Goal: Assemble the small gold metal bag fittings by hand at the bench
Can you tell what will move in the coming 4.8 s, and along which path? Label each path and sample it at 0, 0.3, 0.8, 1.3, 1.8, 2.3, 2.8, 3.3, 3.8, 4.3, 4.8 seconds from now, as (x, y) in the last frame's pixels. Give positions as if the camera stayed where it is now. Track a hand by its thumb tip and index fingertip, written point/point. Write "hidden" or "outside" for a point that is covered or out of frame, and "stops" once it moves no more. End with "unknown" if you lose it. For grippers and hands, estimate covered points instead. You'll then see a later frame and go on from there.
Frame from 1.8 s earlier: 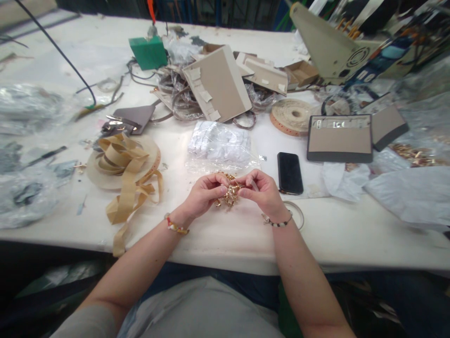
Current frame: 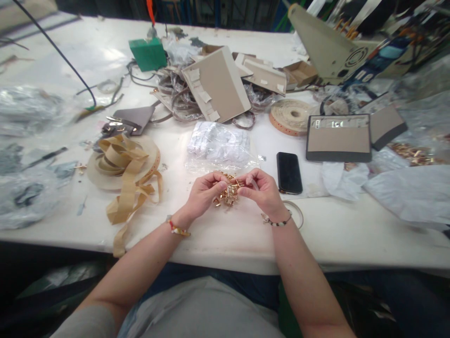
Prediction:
left hand: (227, 183)/(225, 186) (229, 180)/(226, 186) (229, 180)/(226, 185) (224, 180)/(223, 174) (231, 187)/(232, 184) (233, 189)/(235, 183) (231, 189)/(233, 189) (231, 191)/(231, 194) (229, 189)/(233, 188) (230, 189)/(234, 187) (232, 188)/(229, 178)

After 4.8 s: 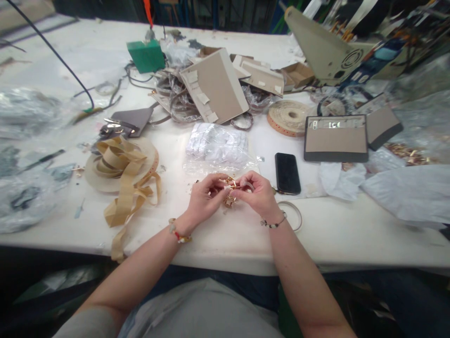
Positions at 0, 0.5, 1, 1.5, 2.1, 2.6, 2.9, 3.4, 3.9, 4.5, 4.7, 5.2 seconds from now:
small gold metal fitting: (231, 185) (232, 186) (231, 187) (233, 186) (201, 187) (192, 206) (203, 199) hidden hidden hidden hidden hidden
bunch of gold metal fittings: (226, 193) (226, 193) (226, 193) (226, 193) (226, 193) (226, 193) (226, 193) (226, 193) (226, 193) (217, 183) (204, 183) (207, 197)
thin white tape roll: (289, 217) (289, 217) (289, 217) (289, 217) (289, 217) (289, 217) (289, 217) (289, 217) (288, 216) (319, 227) stops
left hand: (231, 189)/(228, 179) (230, 190)/(226, 189) (229, 189)/(228, 187) (229, 188)/(232, 185) (200, 173)/(202, 187) (190, 205)/(191, 210) (199, 197)/(200, 203) (217, 193)/(214, 197) (216, 153)/(216, 135) (249, 195)/(247, 193) (233, 199)/(233, 196) (207, 210)/(201, 177)
right hand: (229, 191)/(244, 187) (231, 189)/(243, 190) (231, 190)/(240, 191) (230, 191)/(240, 188) (246, 179)/(241, 178) (239, 189)/(230, 184) (244, 185)/(232, 179) (258, 199)/(252, 179) (271, 223)/(275, 200) (308, 227)/(317, 211) (317, 225)/(320, 216) (262, 203)/(258, 194)

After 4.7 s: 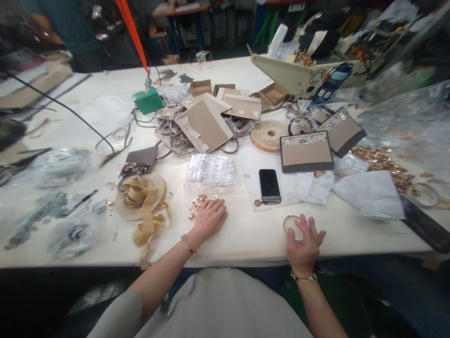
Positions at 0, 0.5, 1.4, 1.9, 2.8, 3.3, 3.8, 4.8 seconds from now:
bunch of gold metal fittings: (202, 204) (206, 213) (208, 212) (208, 206) (225, 199) (234, 197) (240, 194) (335, 171)
left hand: (225, 214)/(226, 211) (208, 224)/(200, 199) (196, 228)/(190, 200) (204, 223)/(206, 194) (237, 213)/(245, 203) (241, 208)/(245, 206) (245, 208)/(251, 205) unknown
right hand: (290, 228)/(293, 220) (244, 217)/(240, 210) (220, 232)/(220, 203) (212, 220)/(209, 197) (228, 189)/(224, 200) (228, 197)/(224, 195) (232, 197)/(227, 193) (340, 161)/(334, 157)

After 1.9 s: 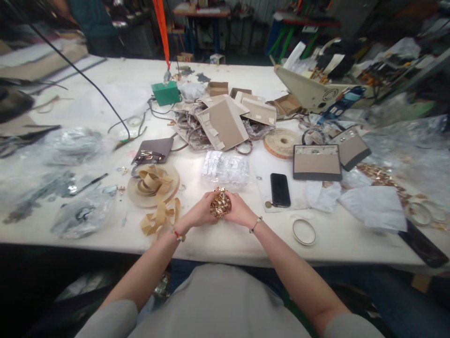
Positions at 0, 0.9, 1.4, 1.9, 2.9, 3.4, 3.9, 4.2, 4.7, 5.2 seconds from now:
bunch of gold metal fittings: (220, 203) (241, 197) (249, 197) (255, 194) (349, 183) (368, 181) (383, 180) stops
small gold metal clasp: hidden hidden hidden hidden (261, 196) (261, 196) (261, 196) (261, 196) (261, 196) (237, 199)
small gold metal clasp: hidden hidden hidden hidden hidden (299, 212) (299, 212) (296, 210) (273, 201) hidden
left hand: (216, 218)/(221, 191) (253, 212)/(261, 203) (258, 208)/(261, 207) (264, 208)/(267, 206) unknown
right hand: (224, 216)/(222, 194) (247, 188)/(240, 198) (242, 196)/(238, 194) (246, 197)/(242, 192) (354, 174)/(350, 170) unknown

